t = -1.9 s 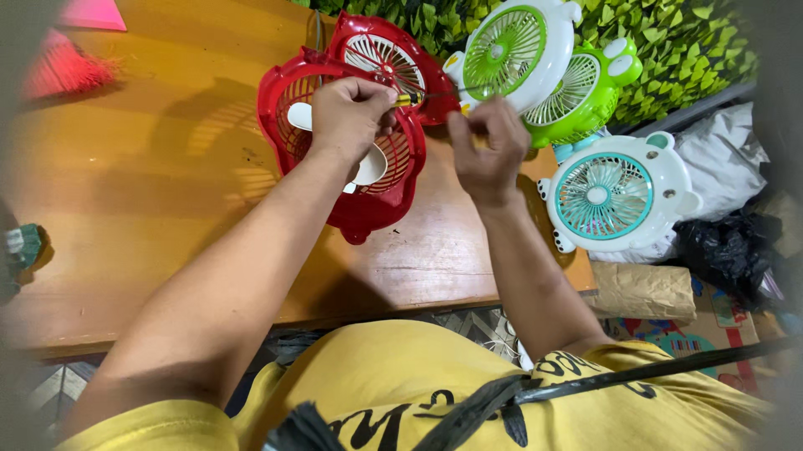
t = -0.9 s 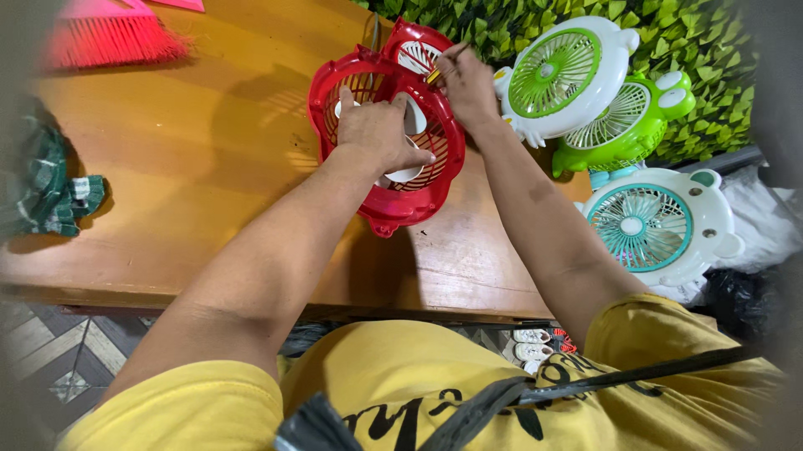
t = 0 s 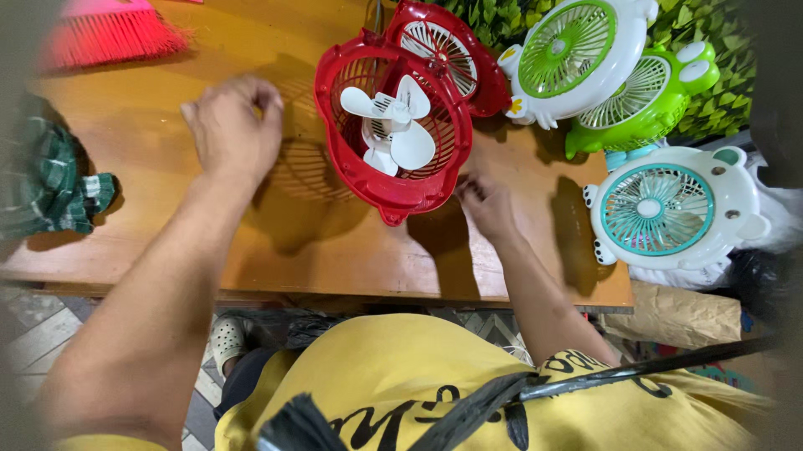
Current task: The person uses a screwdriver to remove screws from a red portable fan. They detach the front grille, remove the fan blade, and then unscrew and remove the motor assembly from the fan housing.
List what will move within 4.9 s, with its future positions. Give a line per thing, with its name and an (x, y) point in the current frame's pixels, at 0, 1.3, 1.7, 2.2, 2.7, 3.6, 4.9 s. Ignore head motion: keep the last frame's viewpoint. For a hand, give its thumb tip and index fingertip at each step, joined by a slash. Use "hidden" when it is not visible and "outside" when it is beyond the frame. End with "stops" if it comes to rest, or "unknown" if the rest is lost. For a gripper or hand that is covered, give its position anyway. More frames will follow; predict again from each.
yellow and black screwdriver: hidden hidden hidden (463, 63) (486, 102) hidden (566, 184)
red fan housing: (394, 129) (394, 129) (394, 129) (394, 129) (394, 129) (496, 111) (511, 160)
left hand: (277, 100)/(274, 97) (381, 67)/(391, 69) (355, 54)/(352, 67) unknown
right hand: (461, 183)/(461, 179) (403, 68)/(402, 69) (362, 47)/(359, 47) (437, 67)/(428, 64) (476, 104)/(469, 98) (549, 156)/(546, 159) (559, 196)/(557, 188)

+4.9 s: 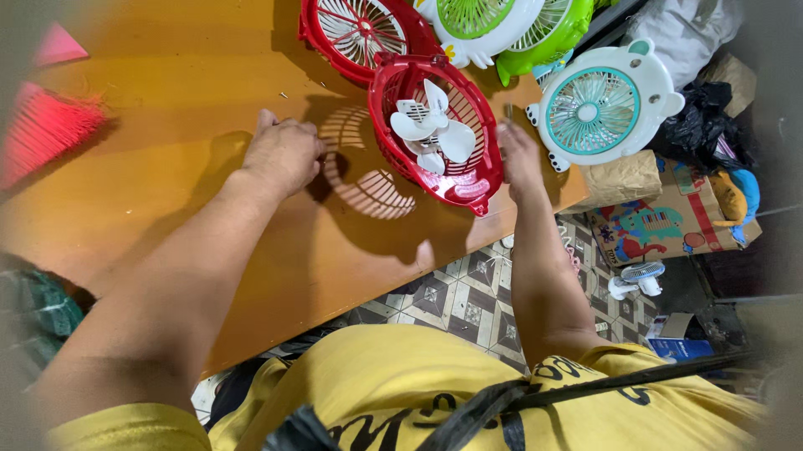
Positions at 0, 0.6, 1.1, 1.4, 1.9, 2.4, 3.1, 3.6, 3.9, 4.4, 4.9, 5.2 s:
yellow and black screwdriver: (507, 115) (346, 104) (301, 69) (190, 2) outside (338, 70) (240, 1) outside outside (462, 48) (437, 90) (397, 110)
red fan housing: (437, 132) (437, 132) (437, 132) (437, 132) (437, 132) (437, 132) (437, 132) (437, 132) (437, 132) (355, 152) (379, 157) (318, 161)
white fan blade: (435, 123) (435, 123) (435, 123) (435, 123) (435, 123) (435, 123) (435, 123) (435, 123) (435, 123) (435, 123) (384, 141) (390, 128)
left hand: (312, 164)/(313, 161) (290, 118)/(287, 114) (230, 77)/(232, 64) outside outside (213, 77)/(175, 31) (175, 69)/(129, 38) (220, 59)/(190, 18) (293, 59)/(280, 37) (337, 87)/(331, 79) (377, 137)/(357, 117) (377, 117)/(361, 125)
right hand: (502, 130)/(500, 121) (330, 117)/(335, 107) (294, 75)/(301, 70) (179, 15)/(185, 21) (273, 14)/(265, 7) (336, 86)/(342, 73) (224, 24)/(227, 26) outside outside (436, 63)/(427, 62) (426, 104)/(413, 108) (407, 121)/(400, 123)

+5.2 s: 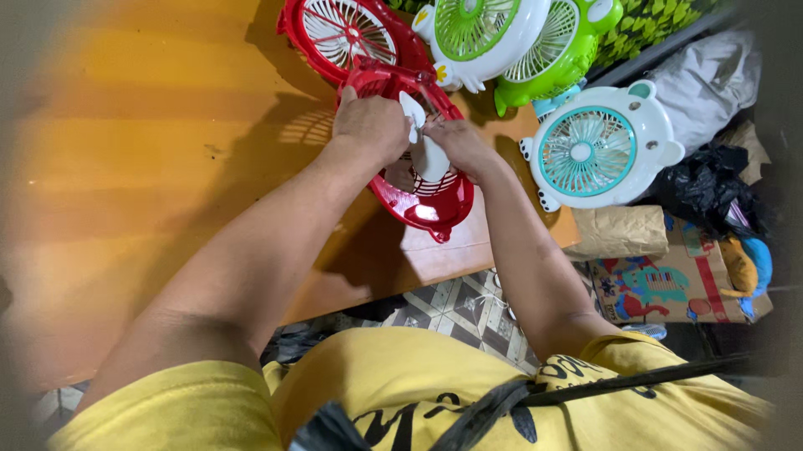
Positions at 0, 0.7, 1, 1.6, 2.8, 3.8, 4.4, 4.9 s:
yellow and black screwdriver: (420, 123) (370, 112) (364, 115) hidden hidden hidden (422, 62) (398, 65)
red fan housing: (409, 153) (409, 153) (409, 153) (409, 153) hidden (387, 143) (355, 142) (359, 140)
white fan blade: (417, 135) (375, 128) (367, 132) (370, 89) (209, 3) outside stops
left hand: (405, 125)/(387, 133) (358, 119)/(348, 122) (359, 119)/(336, 132) (376, 83)/(356, 102) (222, 50)/(154, 27) (366, 77)/(369, 26) (333, 100)/(334, 105) (302, 101)/(273, 45)
right hand: (429, 134)/(422, 136) (375, 123)/(369, 142) (372, 130)/(364, 144) (399, 62)/(382, 86) (274, 27)/(276, 29) (427, 107)/(402, 95) (442, 68)/(440, 57) (383, 71)/(391, 67)

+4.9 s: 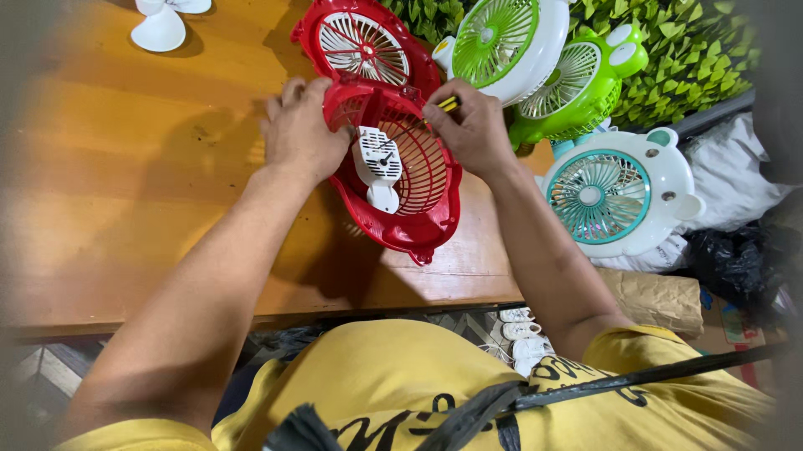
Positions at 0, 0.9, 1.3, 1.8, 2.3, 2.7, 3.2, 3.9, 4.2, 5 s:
yellow and black screwdriver: (443, 106) (417, 122) (410, 120) (398, 142) (406, 117) (396, 116) (391, 127) (397, 117) (407, 117) (415, 119)
left hand: (346, 128)/(328, 74) (354, 140)/(333, 88) (357, 142)/(337, 89) (361, 144)/(338, 90) (368, 132)/(353, 80) (399, 133)/(390, 127) (407, 141)/(391, 135) (404, 139)/(400, 122) (404, 137)/(399, 127) (416, 138)/(416, 128)
right hand: (428, 111)/(435, 108) (406, 134)/(409, 125) (395, 122)/(406, 112) (403, 123)/(402, 118) (404, 126)/(387, 66) (403, 95)/(412, 89) (391, 132)/(392, 116) (402, 118)/(401, 98) (402, 135)/(406, 84) (416, 129)/(406, 94)

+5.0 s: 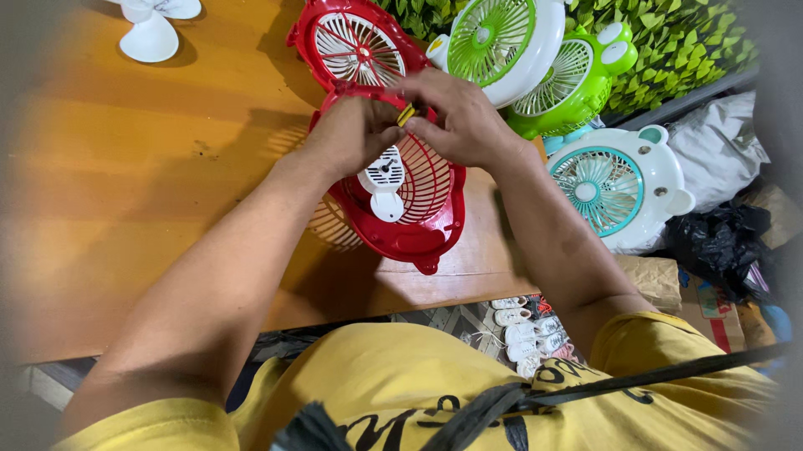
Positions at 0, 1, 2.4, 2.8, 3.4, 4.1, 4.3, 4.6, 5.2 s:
yellow and black screwdriver: (405, 115) (408, 117) (442, 103) (421, 122) (418, 130) (432, 118) (435, 114) (437, 116) (446, 117)
red fan housing: (394, 179) (399, 179) (373, 178) (366, 175) (382, 175) (387, 174) (382, 174) stops
left hand: (407, 134)/(407, 125) (405, 137)/(407, 119) (380, 187)/(371, 146) (362, 191)/(349, 161) (376, 191)/(366, 160) (425, 136)/(422, 126) (433, 135)/(425, 129) (431, 137)/(428, 131) (430, 140)/(432, 132)
right hand: (407, 126)/(396, 91) (411, 108)/(423, 95) (449, 95)/(452, 94) (425, 113)/(427, 111) (420, 110)/(429, 101) (434, 103)/(440, 92) (439, 121)/(433, 102) (440, 121)/(434, 102) (439, 137)/(440, 100)

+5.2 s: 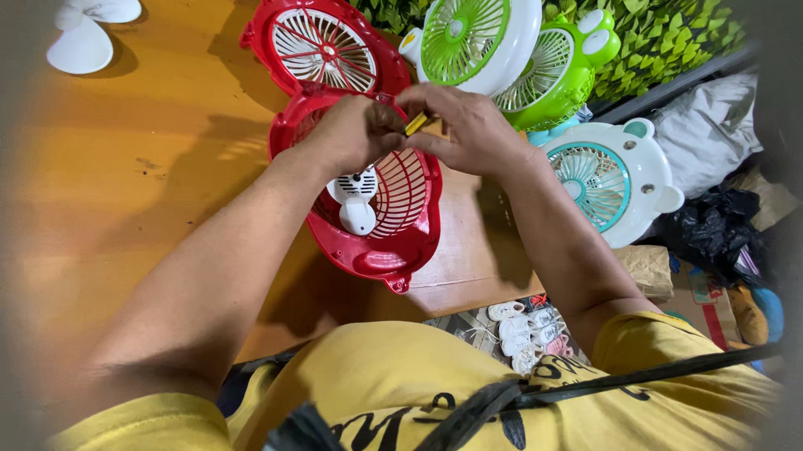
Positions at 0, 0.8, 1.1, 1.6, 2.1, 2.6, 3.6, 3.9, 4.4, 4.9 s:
yellow and black screwdriver: (415, 124) (413, 125) (409, 120) (405, 120) (412, 121) (409, 121) (421, 183) (409, 191) (390, 211) (390, 214)
left hand: (403, 147)/(405, 139) (406, 147)/(410, 136) (407, 147)/(406, 131) (406, 145)/(393, 137) (409, 144)/(406, 136) (408, 141)/(405, 134) (338, 173)/(340, 166) (340, 176)/(341, 166) (348, 181)/(352, 168) (357, 181)/(358, 172)
right hand: (410, 144)/(409, 108) (418, 130)/(408, 115) (412, 128)/(411, 98) (406, 140)/(403, 105) (414, 135)/(402, 99) (412, 134)/(405, 104) (414, 183)/(422, 175) (402, 188)/(408, 178) (394, 209)/(380, 182) (402, 207)/(381, 186)

